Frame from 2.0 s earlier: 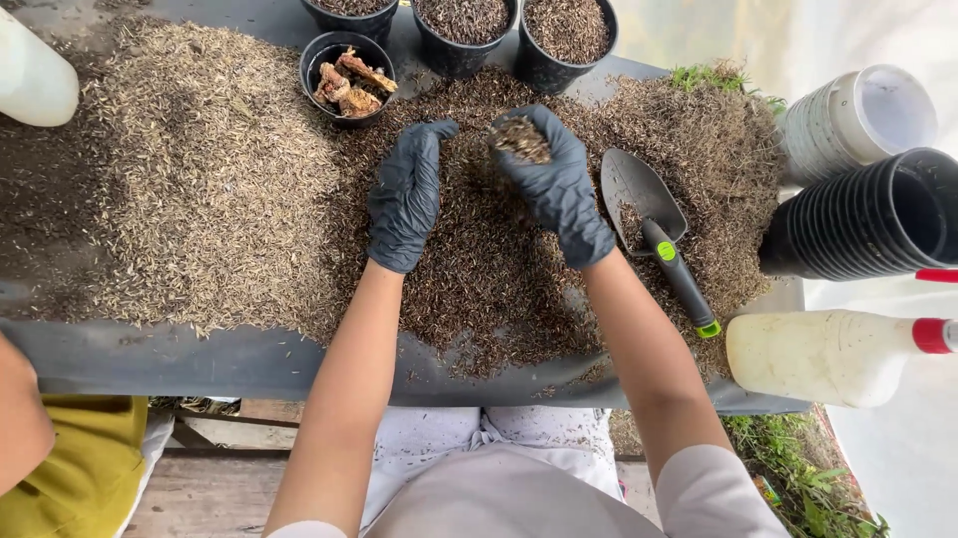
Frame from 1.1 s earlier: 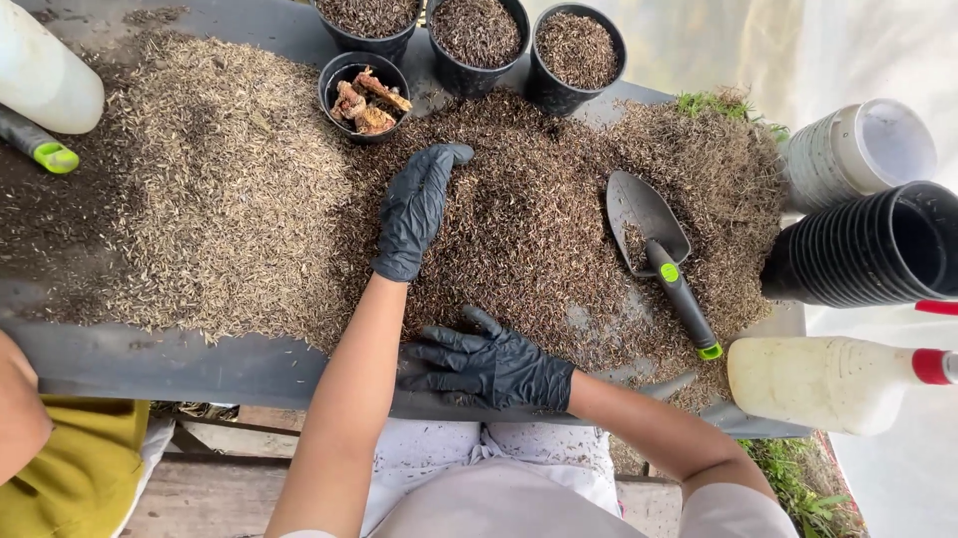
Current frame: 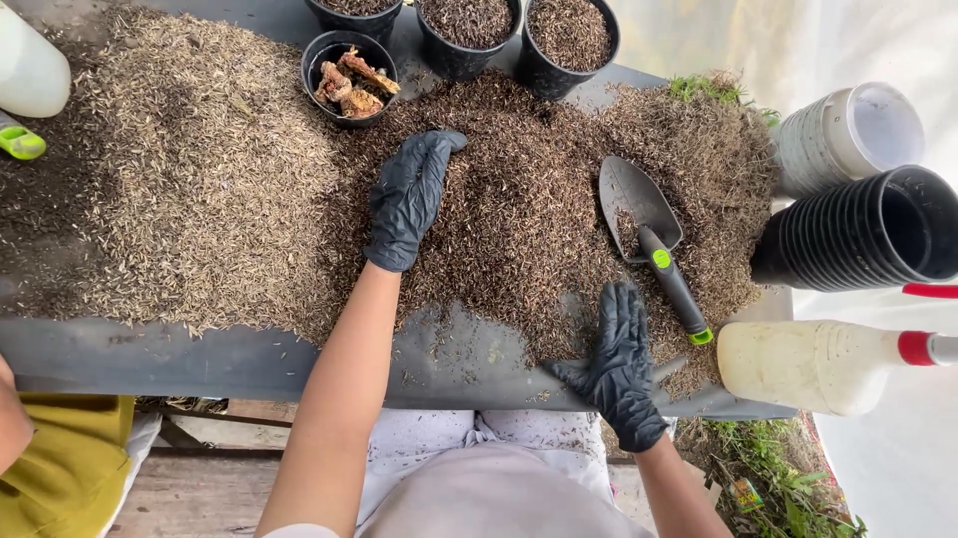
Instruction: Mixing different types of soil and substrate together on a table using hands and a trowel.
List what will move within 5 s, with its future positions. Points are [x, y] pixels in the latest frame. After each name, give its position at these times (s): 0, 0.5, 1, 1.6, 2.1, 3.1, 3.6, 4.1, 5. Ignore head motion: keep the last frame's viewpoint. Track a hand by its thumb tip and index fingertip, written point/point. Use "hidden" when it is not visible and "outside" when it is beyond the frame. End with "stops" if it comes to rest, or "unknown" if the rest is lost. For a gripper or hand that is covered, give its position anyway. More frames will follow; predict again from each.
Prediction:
dark brown soil and husk mix: [509, 209] [508, 208] [510, 207] [509, 208] [508, 212] [490, 220] [488, 236] [492, 240] [497, 239]
left hand: [454, 142]/[458, 137] [457, 144]/[461, 138] [462, 147]/[460, 139] [462, 147]/[460, 139] [450, 145]/[464, 142] [416, 127]/[432, 111] [402, 139]/[420, 111] [509, 187]/[505, 134] [491, 195]/[487, 178]
right hand: [539, 368]/[600, 284] [513, 322]/[554, 261] [532, 314]/[540, 256] [546, 319]/[534, 260] [571, 176]/[552, 141] [466, 104]/[450, 112] [449, 131]/[436, 133] [491, 253]/[524, 155] [511, 228]/[533, 189]

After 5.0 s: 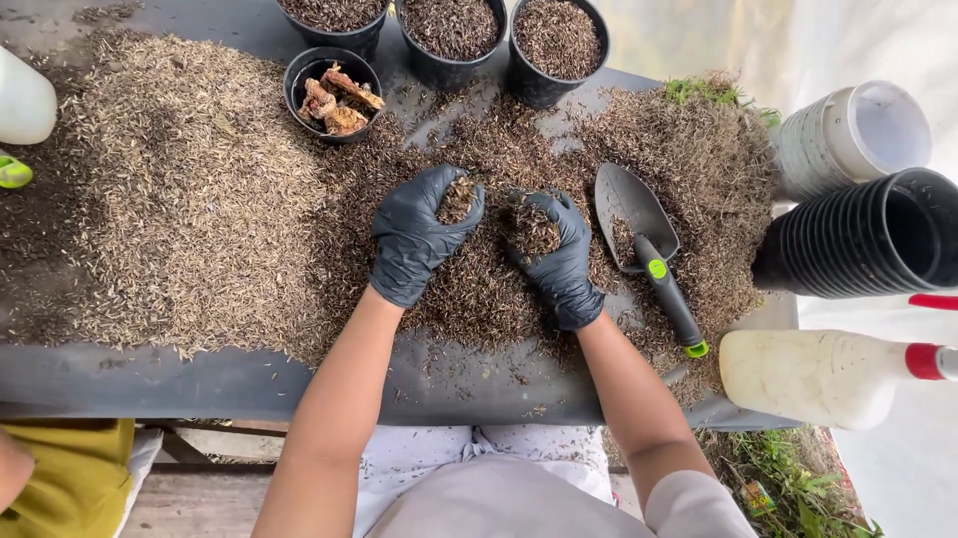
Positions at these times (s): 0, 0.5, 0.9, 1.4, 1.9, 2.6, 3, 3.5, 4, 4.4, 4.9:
left hand: [479, 202]/[474, 185] [471, 193]/[471, 164] [510, 217]/[497, 156] [496, 204]/[487, 191] [489, 225]/[466, 205] [496, 212]/[468, 202] [499, 211]/[473, 210] [495, 210]/[465, 169] [486, 208]/[466, 178] [482, 206]/[470, 183] [462, 197]/[456, 189]
right hand: [501, 235]/[522, 195] [512, 209]/[524, 178] [505, 227]/[517, 173] [496, 215]/[506, 186] [497, 215]/[506, 193] [500, 227]/[509, 202] [501, 219]/[509, 192] [482, 239]/[501, 192] [486, 227]/[503, 191] [485, 226]/[507, 203] [532, 221]/[538, 220]

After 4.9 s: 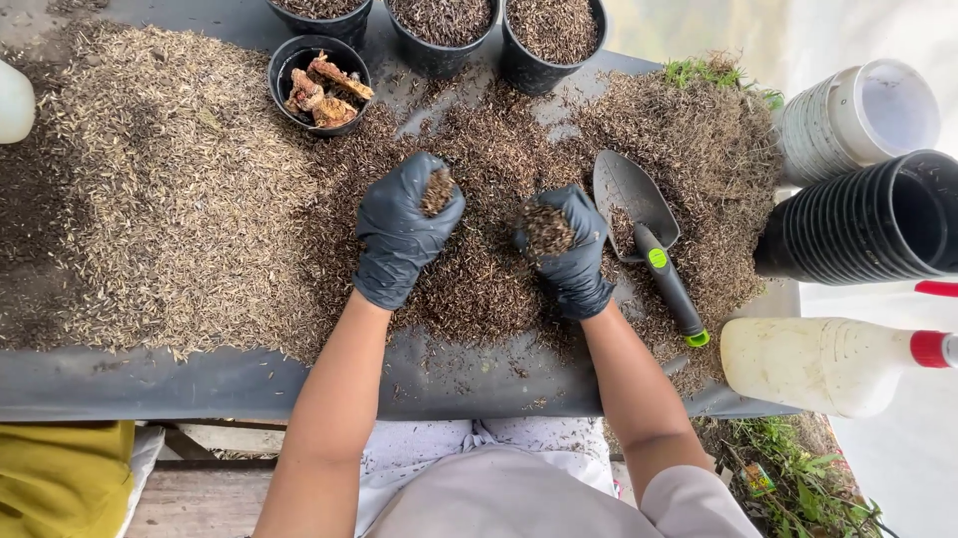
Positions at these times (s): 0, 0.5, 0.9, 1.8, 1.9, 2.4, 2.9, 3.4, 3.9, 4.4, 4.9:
left hand: [456, 187]/[449, 179] [432, 169]/[410, 133] [434, 167]/[416, 127] [469, 164]/[457, 118] [472, 164]/[461, 116] [471, 197]/[471, 164] [460, 161]/[460, 130] [499, 200]/[489, 147] [482, 201]/[468, 180] [480, 200]/[464, 193] [466, 178]/[454, 171]
right hand: [528, 210]/[535, 209] [601, 177]/[595, 170] [604, 147]/[562, 155] [563, 182]/[541, 168] [549, 188]/[537, 164] [549, 192]/[546, 177] [553, 184]/[535, 156] [485, 236]/[505, 157] [484, 219]/[494, 197] [500, 218]/[510, 206] [519, 208]/[524, 198]

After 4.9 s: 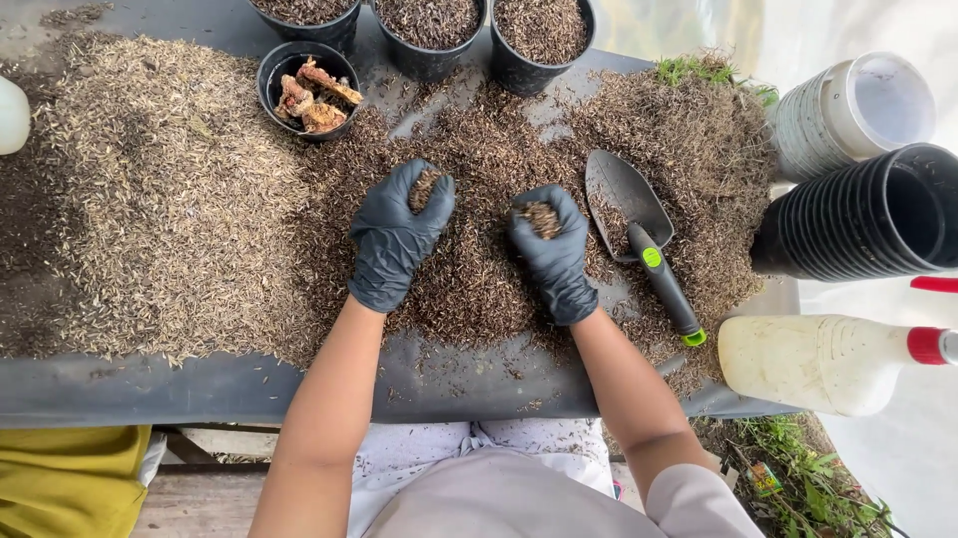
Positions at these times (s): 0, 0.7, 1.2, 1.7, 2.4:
left hand: [456, 183]/[445, 176] [377, 172]/[353, 140] [443, 177]/[423, 126] [456, 179]/[447, 140] [454, 186]/[458, 157]
right hand: [511, 212]/[516, 201] [552, 180]/[538, 170] [555, 177]/[518, 200] [671, 233]/[679, 247] [624, 266]/[645, 266]

